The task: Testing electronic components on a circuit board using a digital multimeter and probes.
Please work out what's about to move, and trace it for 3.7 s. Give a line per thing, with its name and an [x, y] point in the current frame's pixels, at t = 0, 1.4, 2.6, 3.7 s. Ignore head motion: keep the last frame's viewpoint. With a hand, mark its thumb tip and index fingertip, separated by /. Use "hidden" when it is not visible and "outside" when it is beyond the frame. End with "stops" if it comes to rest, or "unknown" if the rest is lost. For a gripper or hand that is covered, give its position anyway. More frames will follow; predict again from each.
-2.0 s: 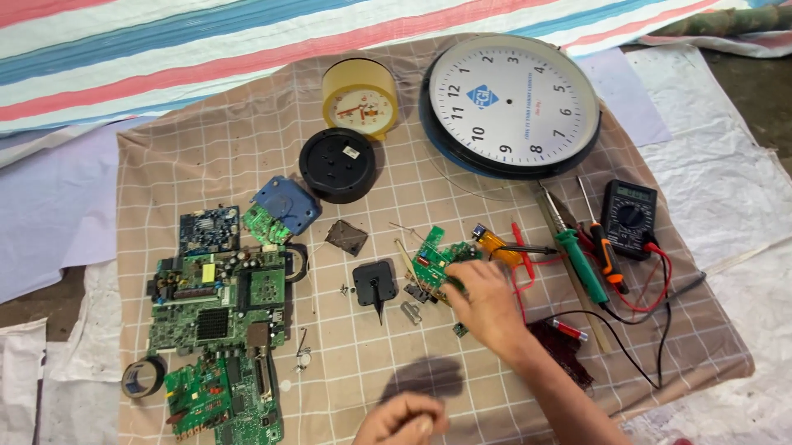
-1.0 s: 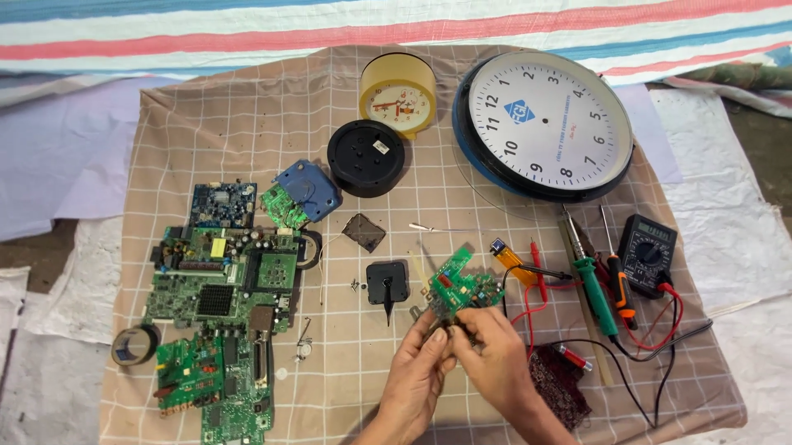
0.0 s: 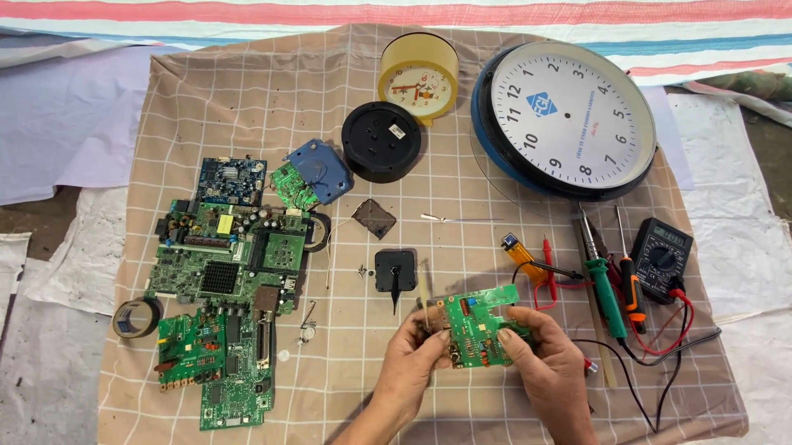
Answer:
green notched circuit board: [483, 328] [464, 272] stops
black clock hand: [424, 286] [419, 293] [492, 251] [518, 236]
small black plastic component: hidden [403, 343] [406, 359] [416, 332]
left hand: [446, 337]/[446, 313] [410, 323]/[427, 329] [430, 359]/[422, 328] [423, 340]/[423, 311]
right hand: [504, 338]/[506, 314] [480, 295]/[488, 272] [495, 265]/[499, 253] [532, 266]/[535, 252]

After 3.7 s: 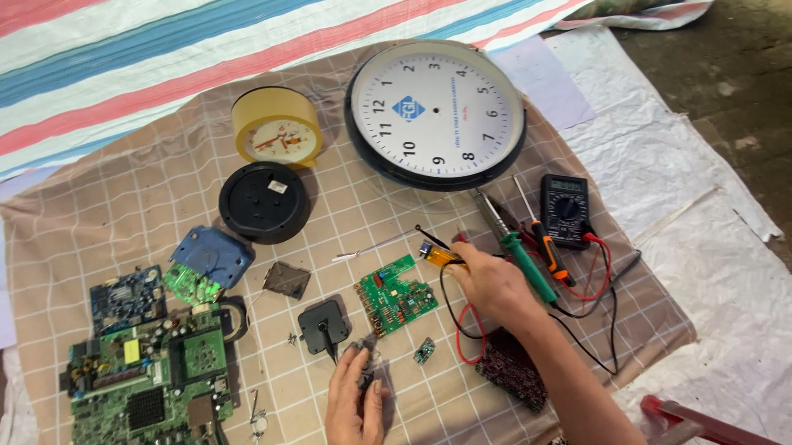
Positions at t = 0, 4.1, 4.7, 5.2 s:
red multimeter probe: [463, 240] [353, 440] [426, 440] [637, 417]
black multimeter probe: hidden [325, 423] [338, 439] [324, 426]
left hand: [372, 384]/[365, 354] [340, 414]/[339, 396] [348, 432]/[348, 415] [333, 441]/[332, 403]
right hand: [452, 266]/[454, 250] outside outside [691, 424]/outside

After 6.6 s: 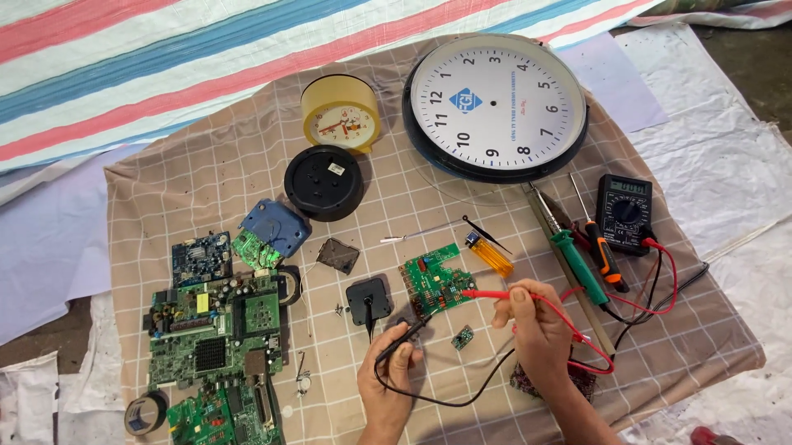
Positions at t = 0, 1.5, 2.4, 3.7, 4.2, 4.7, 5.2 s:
right hand: [516, 295]/[507, 293] [490, 302]/[486, 296] [491, 300]/[486, 295] [491, 299]/[486, 294] [491, 298]/[487, 293] [490, 298]/[487, 293] [495, 316]/[492, 301]

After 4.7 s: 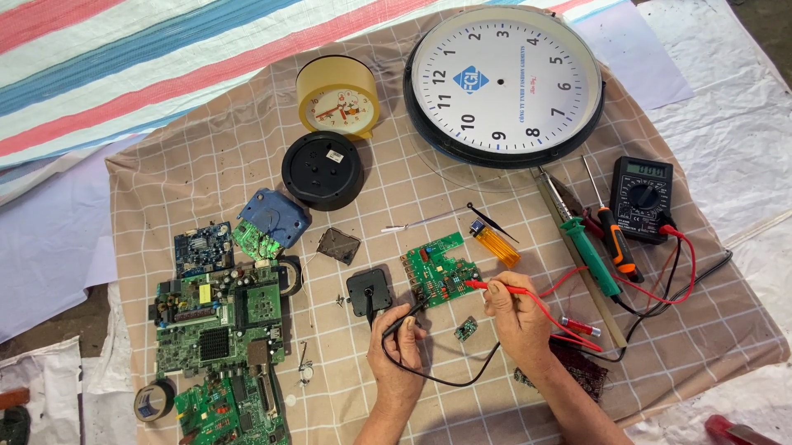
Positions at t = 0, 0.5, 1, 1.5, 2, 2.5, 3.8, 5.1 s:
red multimeter probe: [495, 287] [500, 297] [490, 325] [479, 313] [472, 317] [513, 316] [503, 323] [505, 315]
black multimeter probe: [403, 319] [409, 334] [429, 368] [419, 371] [416, 365] [417, 349] [425, 345] [424, 339]
left hand: [408, 322]/[408, 309] [415, 336]/[412, 317] [431, 382]/[430, 363] [421, 384]/[421, 365] [419, 374]/[419, 357] [416, 362]/[412, 346] [427, 355]/[426, 342] [424, 349]/[421, 334]
right hand: [496, 288]/[492, 283] [499, 307]/[495, 292] [483, 343]/[480, 333] [468, 322]/[468, 317] [464, 322]/[464, 317] [518, 317]/[506, 313] [505, 322]/[496, 318] [509, 314]/[498, 311]

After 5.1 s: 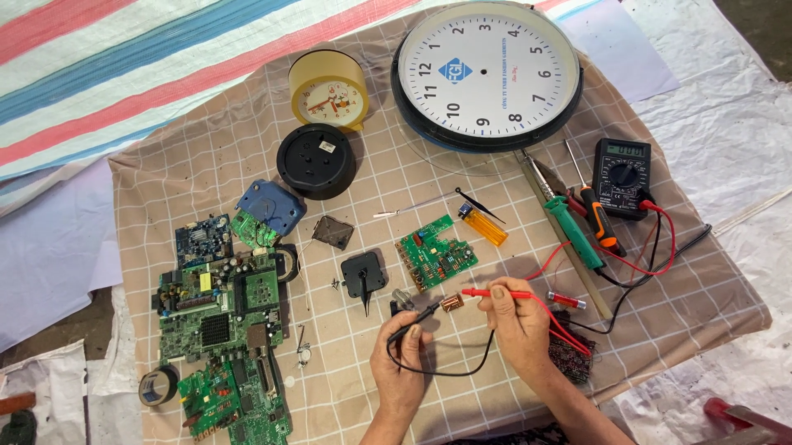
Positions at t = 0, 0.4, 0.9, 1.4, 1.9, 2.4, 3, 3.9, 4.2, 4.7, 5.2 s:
red multimeter probe: [493, 293] [489, 271] [487, 273] [486, 273] [491, 295] [489, 298] [488, 299] [481, 297] [477, 297] [490, 295] [491, 270]
black multimeter probe: [416, 320] [407, 304] [407, 304] [407, 304] [413, 319] [423, 327] [421, 326] [423, 323] [421, 319] [420, 322] [415, 316]
left hand: [416, 329]/[413, 315] [414, 308]/[412, 295] [413, 308]/[412, 295] [414, 309]/[412, 296] [412, 330]/[414, 318] [423, 337]/[425, 326] [422, 335]/[424, 325] [424, 332]/[426, 321] [423, 331]/[423, 319] [418, 335]/[420, 322] [414, 329]/[413, 318]
right hand: [496, 291]/[486, 289] [489, 271]/[484, 268] [485, 275]/[481, 269] [485, 275]/[479, 270] [495, 289]/[485, 292] [491, 293]/[483, 297] [492, 294]/[484, 298] [480, 296]/[473, 293] [479, 298]/[472, 293] [495, 290]/[484, 291] [491, 270]/[484, 267]

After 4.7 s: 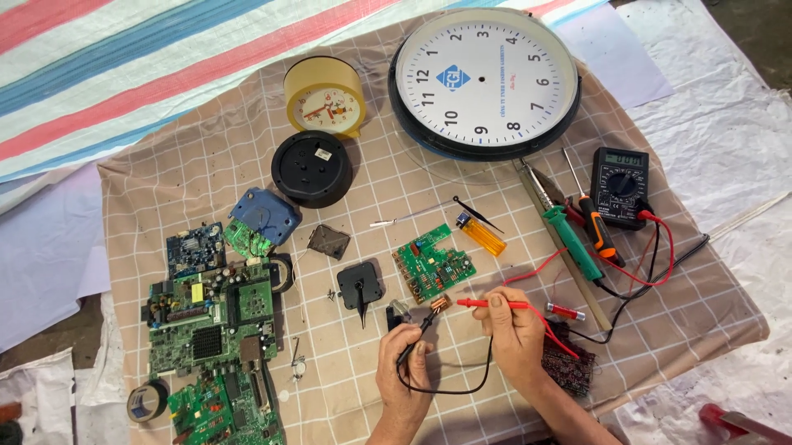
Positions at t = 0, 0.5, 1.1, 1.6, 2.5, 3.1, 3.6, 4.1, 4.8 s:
red multimeter probe: [490, 304] [490, 278] [490, 279] [489, 280] [490, 280] [481, 295] [478, 295] [480, 295] [489, 283]
black multimeter probe: [420, 331] [414, 325] [404, 314] [403, 316] [402, 316] [414, 331] [413, 331] [414, 330] [406, 319]
left hand: [418, 345]/[420, 332] [413, 338]/[413, 327] [409, 318]/[409, 306] [407, 318]/[408, 307] [408, 319]/[408, 307] [412, 341]/[414, 333] [411, 342]/[413, 331] [413, 340]/[414, 331] [411, 326]/[411, 313]
right hand: [496, 299]/[484, 300] [491, 278]/[484, 275] [488, 279]/[482, 274] [487, 279]/[482, 276] [487, 278]/[482, 276] [482, 289]/[476, 295] [477, 292]/[471, 292] [478, 290]/[472, 293] [488, 284]/[481, 279]

